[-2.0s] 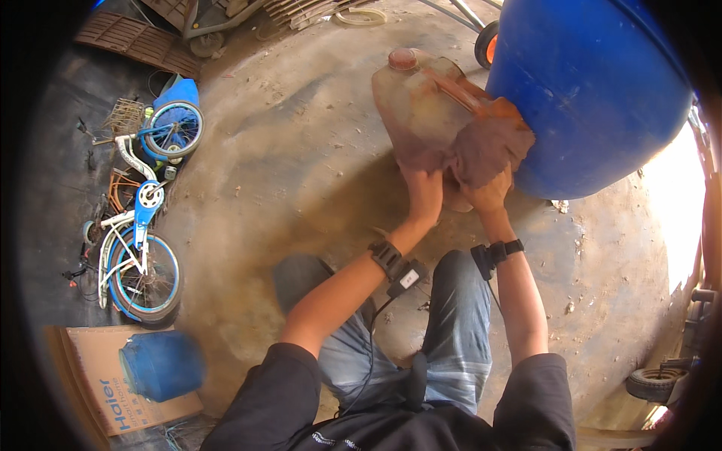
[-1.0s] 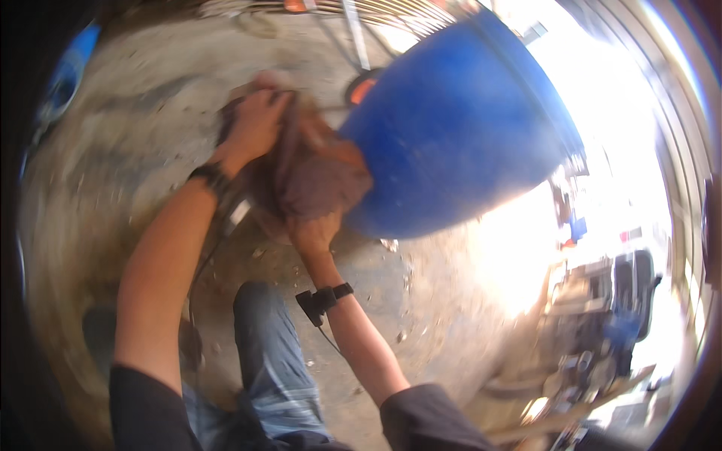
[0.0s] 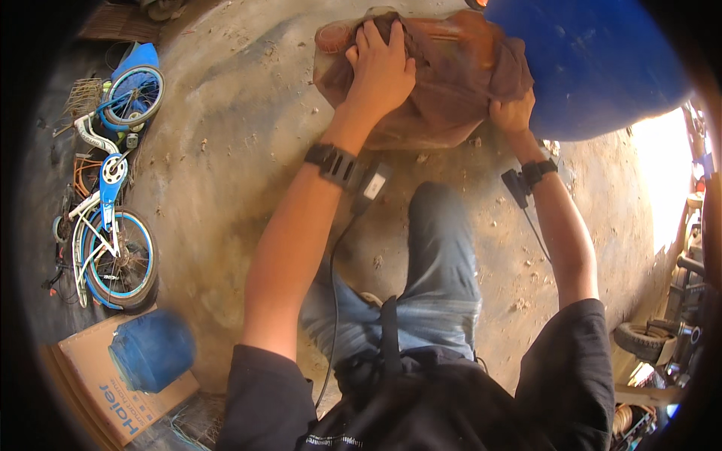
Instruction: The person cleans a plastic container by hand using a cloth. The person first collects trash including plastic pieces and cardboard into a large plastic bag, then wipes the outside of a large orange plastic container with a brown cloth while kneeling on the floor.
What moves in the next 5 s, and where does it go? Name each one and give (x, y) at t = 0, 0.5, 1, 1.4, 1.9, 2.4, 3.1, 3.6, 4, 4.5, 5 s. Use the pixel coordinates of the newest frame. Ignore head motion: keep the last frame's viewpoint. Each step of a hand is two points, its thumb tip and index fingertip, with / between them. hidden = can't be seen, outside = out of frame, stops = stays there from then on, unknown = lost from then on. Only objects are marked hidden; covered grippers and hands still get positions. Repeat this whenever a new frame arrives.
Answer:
orange plastic jerrycan: (423, 77) (424, 85) (421, 79) (419, 77) (413, 75) (418, 79) (427, 92) (399, 96) (397, 109) (424, 78) (416, 76)
brown cloth: (440, 81) (452, 91) (419, 79) (406, 74) (400, 85) (394, 77) (387, 90) (391, 101) (401, 111) (391, 91) (395, 85)
left hand: (411, 59)/(398, 23) (419, 74)/(394, 35) (391, 86)/(373, 55) (384, 88)/(367, 59) (385, 97)/(360, 68) (367, 100)/(360, 70) (363, 101)/(361, 75) (375, 96)/(366, 77) (378, 82)/(367, 69) (356, 92)/(356, 66) (352, 83)/(351, 66)
right hand: (500, 78)/(505, 47) (434, 115)/(440, 84) (423, 66)/(422, 71) (418, 68)/(422, 69) (421, 98)/(417, 85) (390, 62)/(393, 62) (410, 75)/(416, 76) (418, 73)/(428, 77) (424, 69)/(435, 54) (406, 107)/(417, 85) (421, 97)/(416, 81)

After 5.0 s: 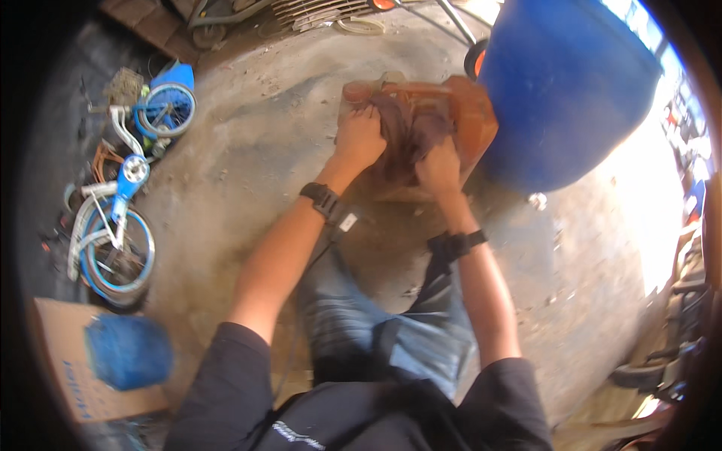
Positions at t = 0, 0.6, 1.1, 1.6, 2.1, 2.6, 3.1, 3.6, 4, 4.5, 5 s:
orange plastic jerrycan: (420, 130) (445, 135) (433, 128) (426, 134) (428, 135) (424, 133) (421, 137) (417, 135) (412, 127) (413, 136) (413, 140)
brown cloth: (404, 135) (403, 138) (405, 141) (405, 145) (411, 141) (405, 141) (400, 137) (424, 145) (423, 135) (428, 150) (431, 160)
left hand: (372, 132)/(373, 118) (380, 140)/(383, 121) (383, 139)/(383, 131) (381, 149)/(381, 126) (384, 150)/(383, 125) (384, 150)/(381, 125) (384, 152)/(378, 126) (411, 187)/(392, 178) (423, 170)/(427, 188) (437, 192)/(430, 202) (424, 191)/(415, 214)
right hand: (423, 146)/(419, 132) (422, 123)/(424, 125) (421, 123)/(423, 119) (432, 128)/(430, 126) (430, 143)/(429, 128) (418, 127)/(426, 123) (416, 149)/(423, 148) (423, 140)/(428, 142) (417, 135)/(424, 140) (425, 142)/(431, 143) (431, 152)/(437, 150)

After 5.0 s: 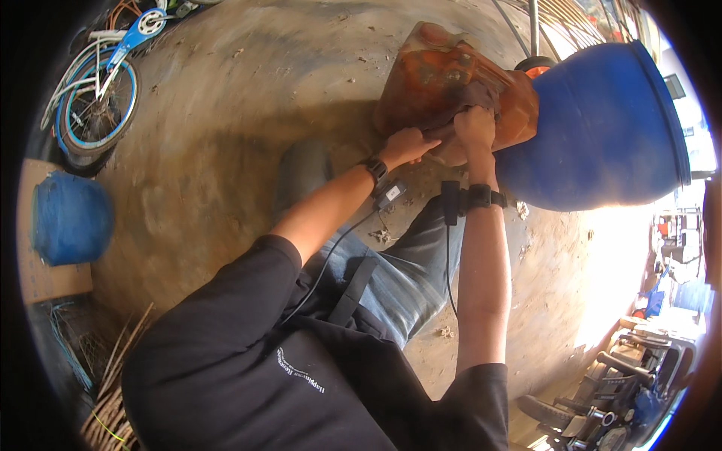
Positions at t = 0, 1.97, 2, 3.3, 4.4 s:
orange plastic jerrycan: (453, 92) (442, 84) (445, 87) (461, 104) (468, 99)
brown cloth: (460, 118) (407, 73) (401, 67) (417, 68) (420, 96)
left hand: (438, 142)/(418, 159) (411, 39)/(409, 32) (400, 33)/(400, 26) (409, 26)/(405, 21) (395, 64)/(386, 58)
right hand: (466, 111)/(470, 113) (448, 95)/(447, 95) (441, 90)/(441, 90) (441, 95)/(446, 96) (451, 114)/(461, 98)

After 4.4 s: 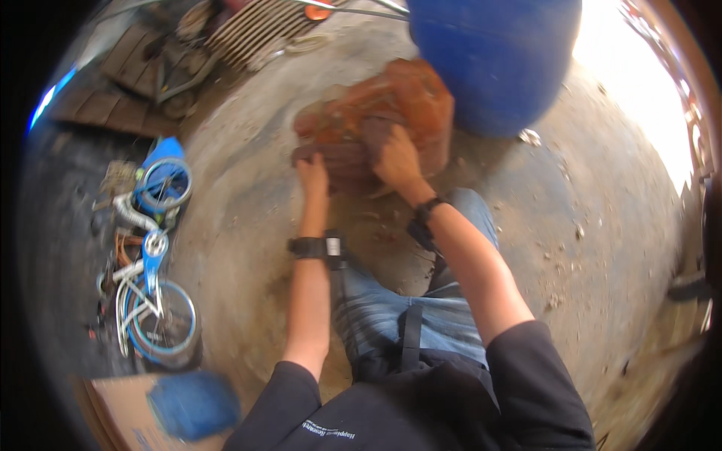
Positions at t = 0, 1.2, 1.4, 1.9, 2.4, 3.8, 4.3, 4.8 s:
orange plastic jerrycan: (381, 122) (382, 148) (376, 146) (369, 145) (362, 144) (363, 124) (362, 124) (357, 123)
brown cloth: (350, 158) (378, 190) (373, 187) (367, 180) (363, 185) (354, 165) (341, 171) (339, 164)
left hand: (316, 153)/(310, 153) (361, 163)/(344, 152) (349, 159)/(336, 154) (339, 159)/(327, 154) (338, 158)/(326, 152) (349, 135)/(344, 123) (328, 143)/(326, 126) (321, 143)/(320, 124)
right hand: (375, 150)/(368, 132) (412, 138)/(396, 124) (405, 136)/(395, 113) (396, 137)/(382, 131) (400, 147)/(380, 129) (386, 120)/(388, 120) (380, 177)/(389, 165) (378, 166)/(390, 154)

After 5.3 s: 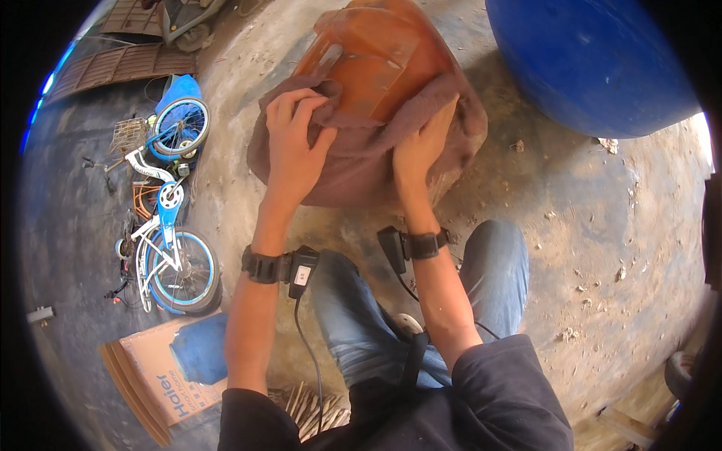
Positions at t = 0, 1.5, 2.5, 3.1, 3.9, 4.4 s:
orange plastic jerrycan: (378, 88) (359, 114) (387, 133) (383, 141) (401, 142) (388, 149)
brown cloth: (359, 156) (354, 122) (354, 176) (368, 171) (396, 174) (380, 183)
left hand: (328, 130)/(326, 104) (354, 139)/(353, 114) (408, 166)/(412, 142) (285, 156)/(292, 138) (349, 154)/(360, 126) (354, 122)/(356, 116)
right hand: (416, 111)/(442, 86) (373, 16)/(375, 8) (426, 110)/(405, 85) (418, 98)/(398, 79) (443, 106)/(423, 80) (418, 107)/(398, 82)

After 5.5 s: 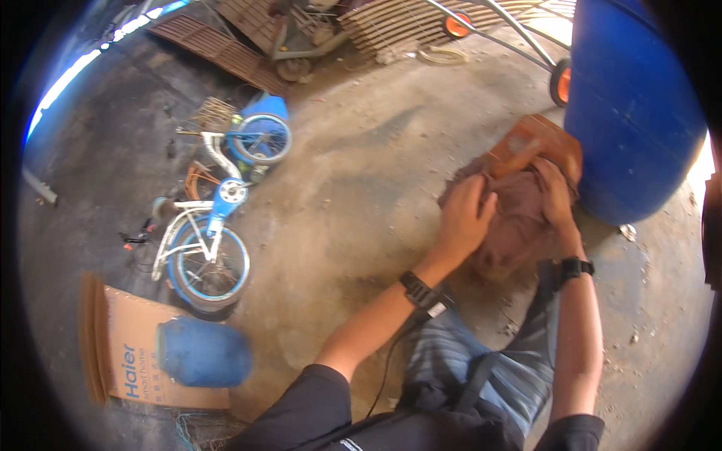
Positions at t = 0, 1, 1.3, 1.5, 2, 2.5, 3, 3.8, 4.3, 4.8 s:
orange plastic jerrycan: (519, 186) (527, 201) (526, 205) (526, 203) (497, 184) (523, 181) (532, 196) (512, 173) (523, 181) (524, 181)
brown cloth: (513, 214) (556, 226) (573, 241) (561, 237) (506, 212) (558, 189) (551, 182) (551, 187) (531, 184) (552, 177)
left hand: (492, 196)/(481, 178) (577, 262)/(567, 222) (580, 255)/(567, 224) (561, 230)/(551, 209) (504, 204)/(487, 190) (565, 202)/(537, 182) (555, 190)/(528, 165) (548, 196)/(530, 181) (512, 140)/(500, 133) (534, 141)/(525, 141)
right hand: (541, 175)/(534, 161) (586, 193)/(582, 183) (607, 241)/(607, 228) (569, 256)/(585, 246) (520, 219)/(526, 203) (575, 187)/(582, 178) (568, 176)/(575, 172) (559, 196)/(577, 193) (538, 205)/(572, 191) (555, 191)/(588, 176)

